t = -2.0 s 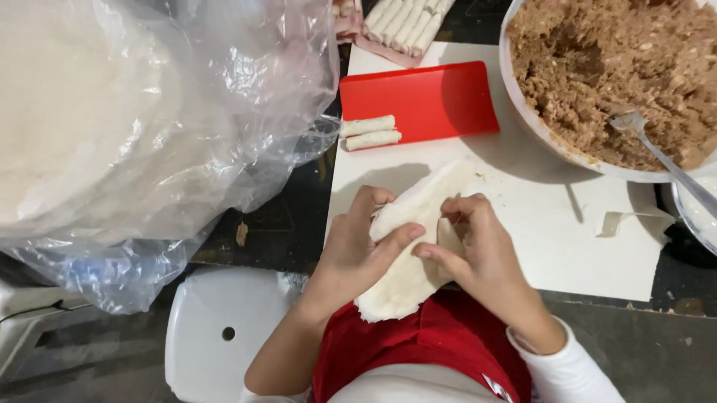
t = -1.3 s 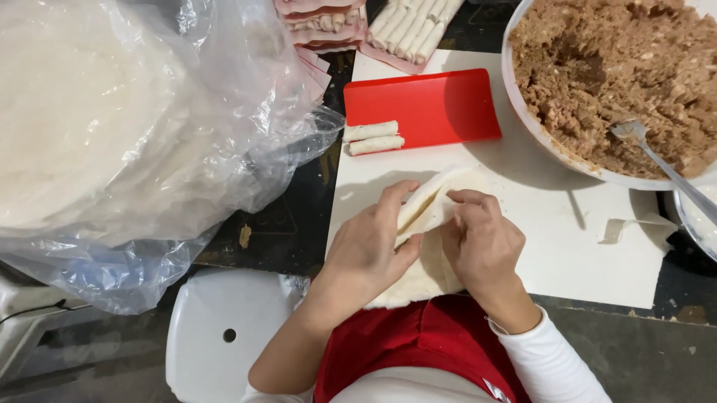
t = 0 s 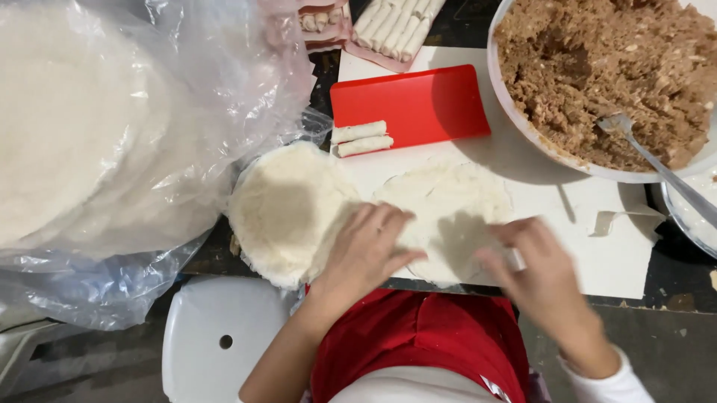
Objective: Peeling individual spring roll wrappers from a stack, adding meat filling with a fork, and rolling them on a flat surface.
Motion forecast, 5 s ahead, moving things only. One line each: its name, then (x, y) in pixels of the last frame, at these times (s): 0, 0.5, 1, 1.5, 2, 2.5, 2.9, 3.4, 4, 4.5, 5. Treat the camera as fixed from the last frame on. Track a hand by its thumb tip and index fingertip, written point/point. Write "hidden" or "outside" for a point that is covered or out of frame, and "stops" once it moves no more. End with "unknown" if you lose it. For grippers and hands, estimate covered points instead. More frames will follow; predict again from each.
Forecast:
thin spring roll wrapper: (444, 222) (435, 234) (435, 234) (435, 234) (439, 241) (445, 241) (443, 240) (444, 239) (444, 239) (444, 236) (449, 236)
metal fork: (655, 162) (655, 162) (655, 162) (655, 162) (655, 162) (655, 162) (655, 162) (655, 162) (598, 130) (604, 159) (498, 264)
dollop of brown meat filling: hidden hidden hidden hidden hidden hidden hidden hidden hidden (552, 131) (437, 253)
left hand: (422, 258)/(407, 216) (423, 271)/(432, 273) (441, 280)/(443, 281) (440, 277)/(454, 283) (435, 272)/(431, 248) (397, 213)/(403, 224) (439, 259)/(427, 222) (427, 285)/(425, 238) (439, 275)/(445, 284) (439, 273)/(447, 282) (452, 260)/(448, 261)
right hand: (476, 258)/(494, 224) (665, 251)/(671, 233) (676, 237)/(691, 269) (455, 227)/(444, 179) (446, 222)/(438, 174) (460, 236)/(453, 187) (442, 245)/(427, 197) (478, 228)/(487, 188) (657, 177)/(624, 136) (630, 173)/(610, 156) (550, 290)/(508, 259)

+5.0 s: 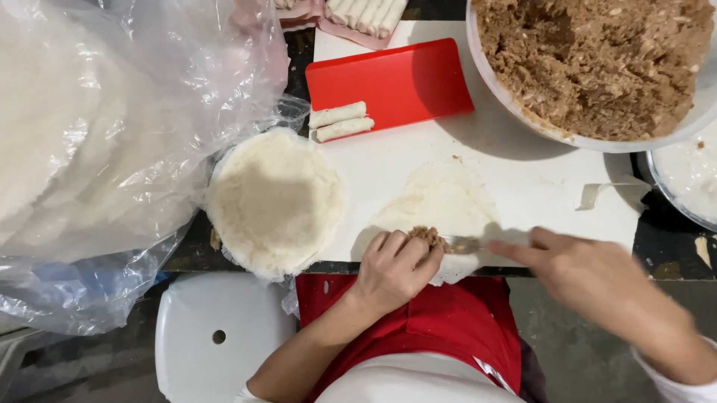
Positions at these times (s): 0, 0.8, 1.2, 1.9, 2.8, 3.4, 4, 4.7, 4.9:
thin spring roll wrapper: (437, 219) (434, 218) (446, 210) (440, 214) (444, 207) (436, 209) (436, 200) (439, 189) (444, 186)
metal fork: (487, 245) (514, 238) (615, 147) (614, 131) stops
left hand: (440, 244)/(437, 246) (422, 249)/(429, 242) (428, 232)/(428, 230) (428, 245)/(422, 237) (415, 237)/(417, 223) (421, 246)/(427, 222) (429, 231)/(414, 214) (416, 185)/(420, 182) (425, 184)/(428, 178)
right hand: (540, 268)/(497, 239) (557, 253)/(517, 232) (630, 183)/(687, 164) (450, 253)/(448, 238) (435, 239)/(419, 232) (464, 255)/(445, 239) (448, 232)/(452, 219) (468, 195)/(456, 178) (469, 199)/(457, 180)

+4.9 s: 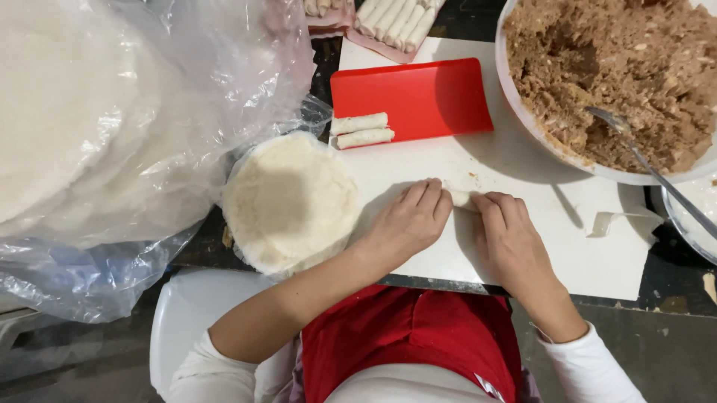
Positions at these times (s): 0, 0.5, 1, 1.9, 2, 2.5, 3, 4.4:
small stack of round wrappers: (291, 203) (291, 203) (291, 203) (381, 253) (401, 241) (436, 210) (427, 248) (274, 208)
thin spring roll wrapper: (460, 198) (457, 173) (366, 96) (356, 108) stops
thin spring roll wrapper: hidden hidden hidden hidden hidden hidden (464, 222) (439, 207)
left hand: (442, 196)/(445, 189) (437, 181)/(436, 160) (309, 100)/(313, 90) (261, 311)/(337, 239) (327, 284)/(349, 232) (418, 255)/(402, 208) (398, 227)/(396, 221) (408, 251)/(398, 211)
right hand: (482, 213)/(472, 193) (480, 186)/(474, 172) (393, 98)/(383, 89) (448, 234)/(416, 243) (477, 246)/(444, 242) (433, 263)/(422, 251) (437, 229)/(475, 213) (417, 276)/(423, 267)

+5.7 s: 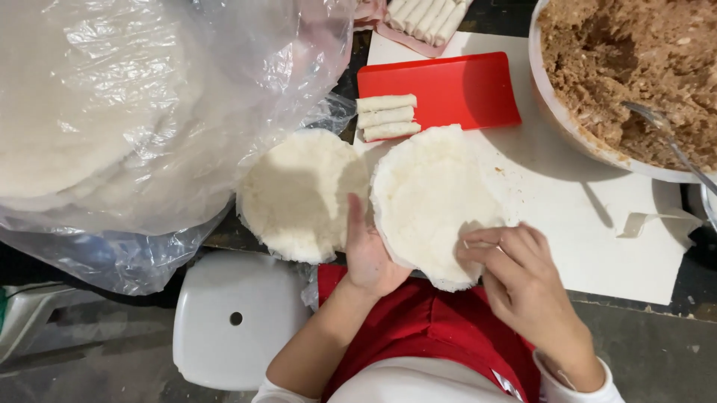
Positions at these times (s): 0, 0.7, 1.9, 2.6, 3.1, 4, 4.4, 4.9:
thin spring roll wrapper: (437, 206) (469, 216) (465, 222) (475, 235) (467, 237) (472, 246) (470, 228) (476, 221)
left hand: (346, 194)/(422, 168) (449, 248)/(433, 197) (432, 253)/(432, 239) (438, 235)/(445, 232) (426, 233)/(425, 214) (422, 212)/(415, 216) (243, 169)/(248, 170) (454, 238)/(432, 200)
right hand: (487, 264)/(462, 252) (460, 245)/(450, 235) (461, 244)/(461, 250) (462, 241)/(464, 219) (498, 216)/(497, 199) (487, 223)/(508, 213) (518, 203)/(549, 225) (691, 245)/(712, 241)

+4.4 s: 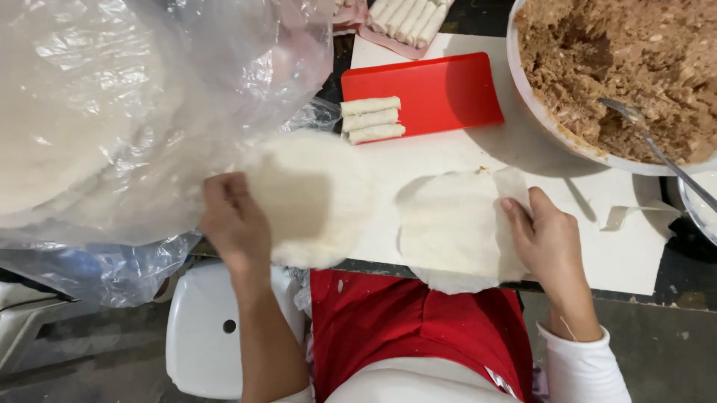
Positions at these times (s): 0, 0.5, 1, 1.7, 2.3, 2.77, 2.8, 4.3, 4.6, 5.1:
thin spring roll wrapper: (462, 229) (467, 223) (454, 223) (457, 239) (457, 241) (465, 243) (465, 243) (458, 241) (453, 237) (454, 245)
metal fork: (656, 149) (656, 149) (656, 149) (656, 149) (656, 149) (692, 144) (686, 138) (522, 268) (522, 259) (499, 252)
left hand: (234, 179)/(239, 179) (446, 240)/(424, 203) (471, 286)/(471, 276) (442, 265)/(452, 275) (456, 275)/(457, 270) (447, 256)/(457, 264) (448, 256)/(458, 264) (429, 257)/(428, 245) (449, 259)/(440, 242) (445, 277)/(448, 280)
right hand: (508, 203)/(539, 225) (679, 240)/(699, 235) (686, 254)/outside (455, 236)/(442, 189) (465, 255)/(469, 199) outside/(707, 142) outside/(705, 141) (587, 296)/(542, 260) (567, 284)/(535, 254) (563, 273)/(511, 250)

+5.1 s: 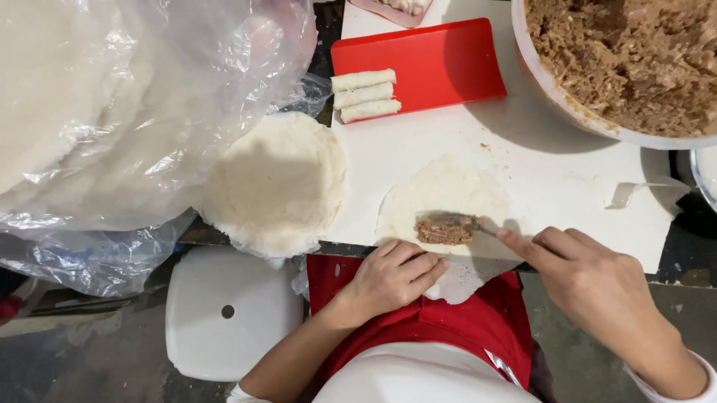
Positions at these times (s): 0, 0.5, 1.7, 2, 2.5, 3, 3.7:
thin spring roll wrapper: (448, 226) (463, 206) (464, 202) (463, 206) (455, 201) (454, 193) (461, 175)
metal fork: (495, 233) (695, 130) (671, 129) stops
left hand: (439, 260)/(442, 263) (458, 214)/(449, 214) (431, 239)/(437, 221) (430, 233)/(437, 233) (446, 230)/(448, 202) (442, 225)/(429, 210) (431, 169)/(439, 160)
right hand: (561, 253)/(507, 231) (709, 178)/(693, 155) (445, 240)/(430, 233) (513, 247)/(495, 224) (462, 242)/(463, 222) (465, 233)/(468, 213) (490, 179)/(478, 166)

